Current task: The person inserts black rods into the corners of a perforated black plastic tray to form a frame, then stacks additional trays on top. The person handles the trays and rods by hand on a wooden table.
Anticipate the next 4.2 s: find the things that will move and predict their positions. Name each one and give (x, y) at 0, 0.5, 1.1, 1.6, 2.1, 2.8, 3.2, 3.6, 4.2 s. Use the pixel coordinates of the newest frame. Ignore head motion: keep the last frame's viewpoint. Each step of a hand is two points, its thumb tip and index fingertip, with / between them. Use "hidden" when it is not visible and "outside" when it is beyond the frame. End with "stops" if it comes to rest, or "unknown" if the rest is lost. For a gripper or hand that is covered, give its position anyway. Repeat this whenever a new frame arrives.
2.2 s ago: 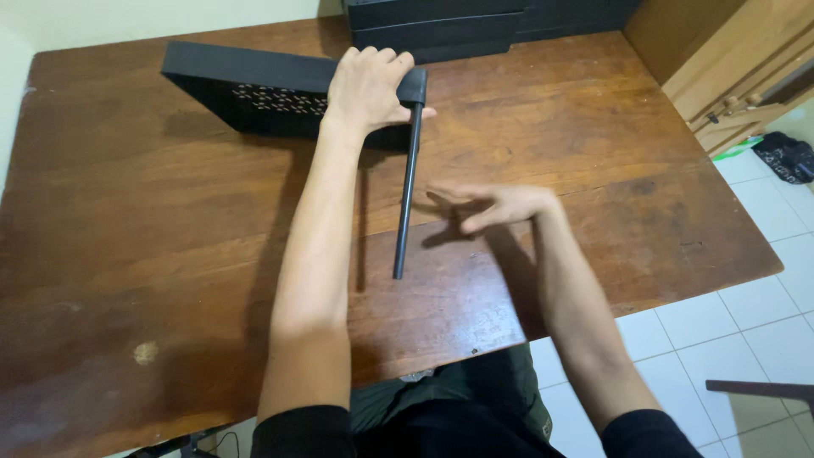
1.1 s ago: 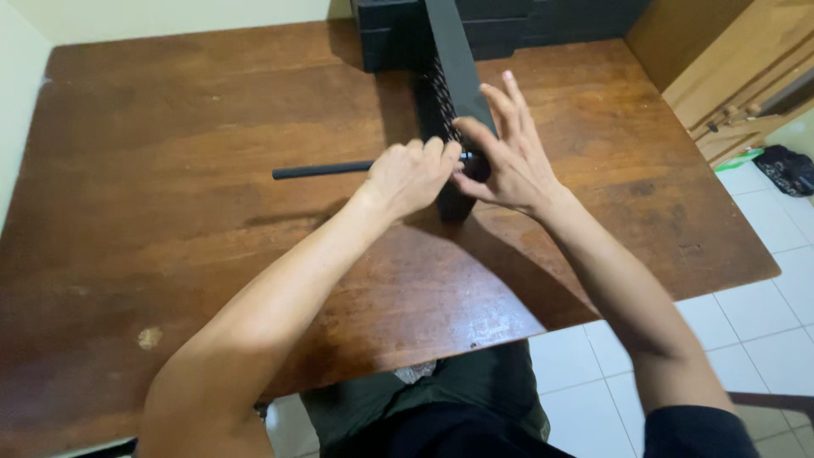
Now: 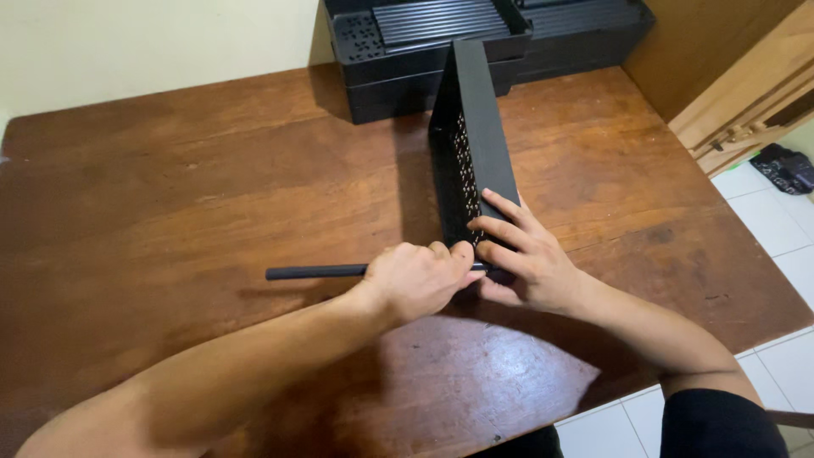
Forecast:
black perforated plastic tray: (471, 155) (466, 159) (466, 156) (497, 166) (485, 173) (469, 171) (449, 174) (387, 186) (322, 196)
black rod: (369, 270) (366, 277) (369, 281) (432, 269) (437, 269) (441, 286) (440, 308) (478, 319) (495, 253)
left hand: (478, 279)/(452, 268) (471, 283)/(444, 272) (460, 276)/(451, 254) (531, 249)/(507, 247) (538, 236)/(507, 237) (529, 233)/(510, 256) (525, 243)/(509, 268) (468, 255)/(494, 217) (485, 165)/(447, 133)
right hand: (478, 285)/(480, 257) (476, 284)/(479, 259) (477, 278)/(479, 254) (518, 228)/(566, 209) (525, 208)/(564, 197) (526, 206)/(558, 195) (519, 212)/(550, 195) (495, 213)/(515, 187) (491, 210)/(477, 229)

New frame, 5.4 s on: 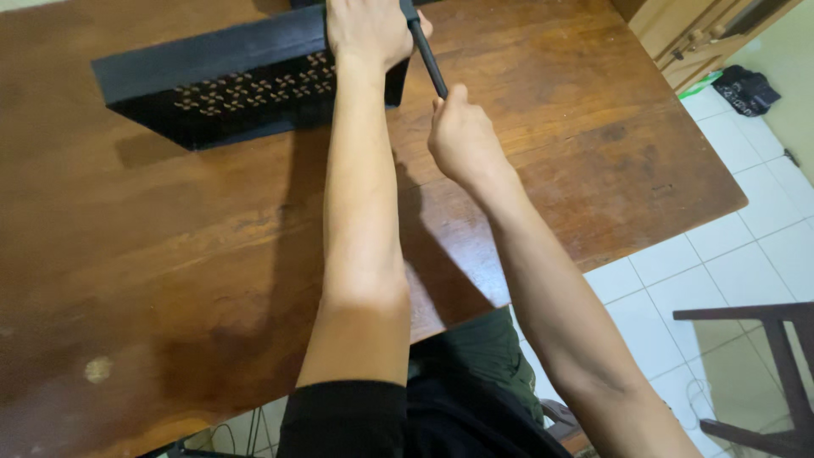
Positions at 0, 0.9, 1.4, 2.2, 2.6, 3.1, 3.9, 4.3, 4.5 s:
black perforated plastic tray: hidden (260, 83) (273, 102) outside (218, 24) (222, 9) (213, 46) (239, 106) (237, 104)
black rod: (439, 87) (456, 118) (434, 32) (488, 53) (488, 52) (503, 68) (435, 104) (447, 172) (445, 175)
right hand: (425, 106)/(429, 119) (454, 131)/(456, 148) (459, 57)/(475, 53) (392, 82)/(400, 72) (397, 87)/(398, 66) (396, 104)/(398, 84) (364, 152)/(377, 144) (384, 228)/(388, 216) (377, 233)/(381, 219)

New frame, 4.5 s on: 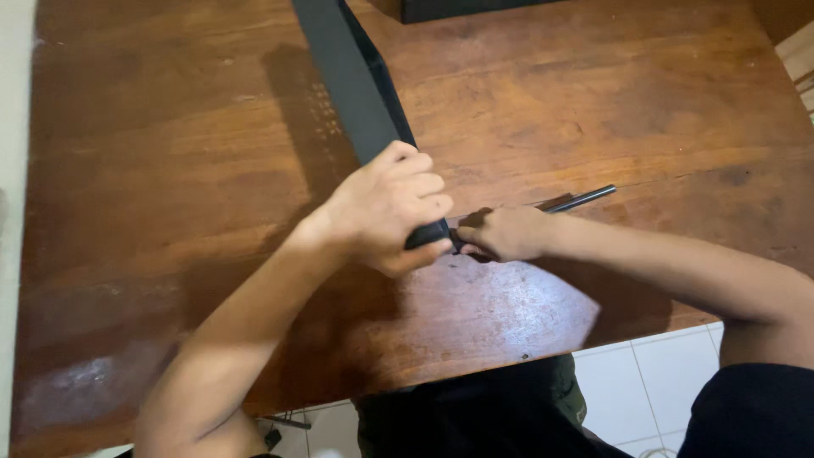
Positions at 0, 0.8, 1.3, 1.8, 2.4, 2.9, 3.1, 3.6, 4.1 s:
black perforated plastic tray: (362, 108) (352, 106) (305, 90) (275, 183) (197, 185) (212, 146) (211, 129) (217, 132) (232, 134)
black rod: (549, 210) (606, 150) (484, 120) (529, 151) (419, 170) (414, 144) (422, 155) (429, 161) (448, 157)
left hand: (442, 253)/(428, 225) (421, 270)/(401, 263) (380, 206)/(376, 188) (367, 179)/(368, 162) (353, 72)/(324, 40) (356, 36)/(333, 28) (363, 36)/(340, 27) (381, 39)/(356, 27) (390, 40)/(367, 23)
right hand: (464, 255)/(467, 240) (510, 169)/(513, 159) (457, 101)/(472, 102) (401, 68)/(417, 58) (374, 92)/(368, 109) (371, 74)/(374, 88) (373, 98)/(379, 114) (388, 110)/(392, 127) (412, 115)/(411, 133)

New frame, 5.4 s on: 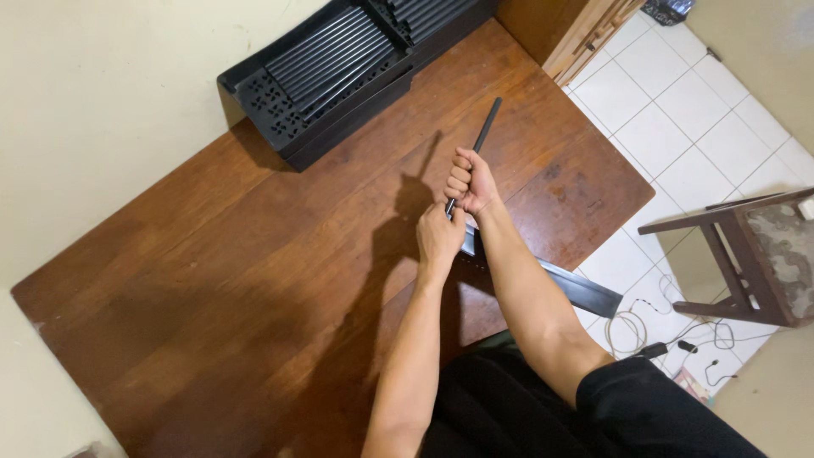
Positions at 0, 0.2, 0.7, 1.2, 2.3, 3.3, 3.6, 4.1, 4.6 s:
black perforated plastic tray: (544, 274) (541, 276) (524, 208) (528, 212) (536, 214) (301, 254) (334, 257) (363, 244) (368, 248)
black rod: (473, 155) (467, 154) (411, 154) (421, 167) (426, 162) (430, 145) (436, 129) (466, 127) (489, 111)
left hand: (456, 203)/(448, 211) (454, 208)/(445, 219) (430, 209)/(435, 214) (413, 165)/(430, 188) (421, 159)/(438, 189) (413, 243)/(388, 221) (437, 235)/(417, 212) (465, 228)/(445, 218) (476, 235)/(452, 232)
right hand: (455, 145)/(468, 165) (454, 153)/(467, 171) (433, 194)/(434, 192) (458, 214)/(458, 226) (459, 218)/(462, 230) (442, 178)/(412, 189) (439, 125)/(426, 137) (474, 117)/(464, 148) (497, 93)/(500, 116)

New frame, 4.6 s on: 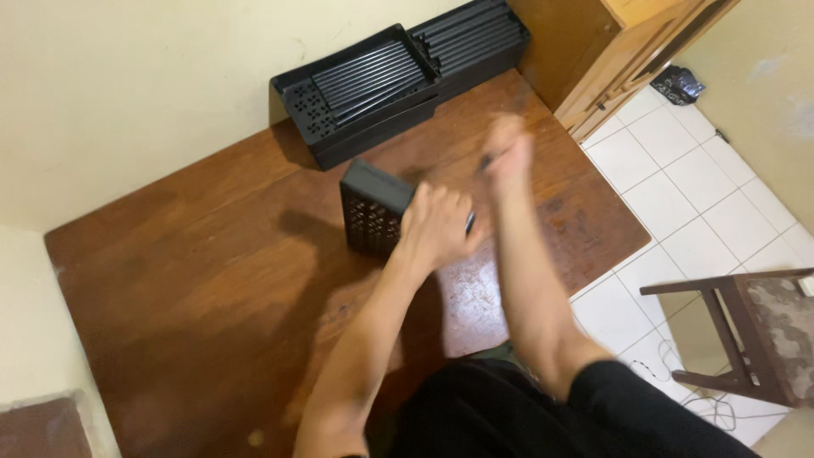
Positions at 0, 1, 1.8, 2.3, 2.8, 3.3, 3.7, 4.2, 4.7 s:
black perforated plastic tray: (385, 214) (315, 222) (317, 224) (313, 245) (304, 267) (270, 298) (270, 291) stops
black rod: (505, 127) (411, 92) (361, 109) (363, 112) hidden hidden hidden hidden hidden
black perforated plastic tray: (356, 84) (356, 84) (356, 84) (347, 96) (352, 115) (354, 122) (434, 118) (505, 162) (503, 167)
black perforated plastic tray: hidden hidden hidden hidden (343, 164) (317, 167) (332, 145) (346, 127) (354, 145)
bundle of black rods: (369, 80) (369, 80) (369, 80) (363, 90) (369, 112) (375, 126) (451, 136) (515, 181) (514, 184)
left hand: (480, 219)/(459, 215) (288, 300)/(280, 291) (280, 290)/(266, 288) (233, 274)/(194, 287) (276, 300)/(255, 294) (240, 300)/(215, 302) (331, 274)/(308, 263) (394, 177)/(357, 189) (369, 200)/(343, 189)
right hand: (514, 113)/(514, 131) (436, 126)/(431, 120) (377, 102)/(368, 101) (395, 113)/(387, 111) (396, 143)/(388, 139) (366, 176)/(375, 174) (426, 178)/(434, 180) (480, 202)/(489, 207) (478, 206)/(484, 208)

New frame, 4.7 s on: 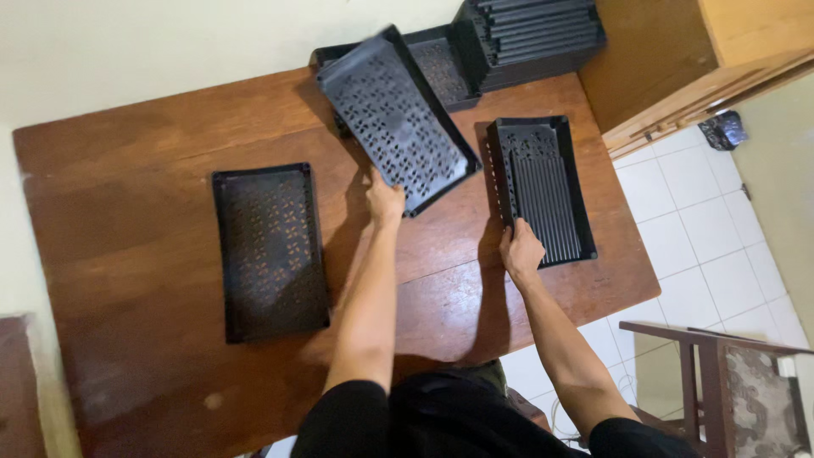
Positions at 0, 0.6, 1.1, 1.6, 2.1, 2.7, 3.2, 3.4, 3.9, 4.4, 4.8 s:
black perforated plastic tray: (270, 252) (270, 252) (262, 261) (225, 283) (204, 285) (266, 266) stops
black perforated plastic tray: (543, 191) (524, 196) (526, 195) (526, 195) (526, 195) (526, 195) (531, 193) (528, 183) stops
black perforated plastic tray: (398, 123) (363, 235) (359, 247) (308, 224) (284, 216) (359, 237) stops
black perforated plastic tray: (432, 70) (432, 70) (432, 70) (372, 79) (361, 128) (442, 224) (445, 212) (439, 205) stops
bundle of black rods: (547, 210) (531, 212) (534, 203) (534, 203) (534, 203) (534, 203) (537, 208) (535, 204) (523, 192) (521, 192) (534, 183)
left hand: (395, 185)/(371, 165) (331, 289)/(316, 262) (319, 274)/(302, 261) (283, 268)/(267, 261) (263, 261)/(249, 256) (322, 271)/(307, 258) (327, 266)/(310, 256) (359, 258)/(337, 243) (537, 219)/(496, 211) (534, 216)/(505, 222) (535, 213)/(517, 211)
right hand: (508, 226)/(513, 230) (490, 235)/(501, 228) (460, 144)/(457, 124) (436, 112)/(435, 110) (385, 193)/(393, 186) (415, 264)/(420, 262) (495, 233)/(505, 232) (520, 219)/(530, 218) (535, 221)/(572, 197) (535, 217)/(536, 214) (533, 218)/(536, 211)

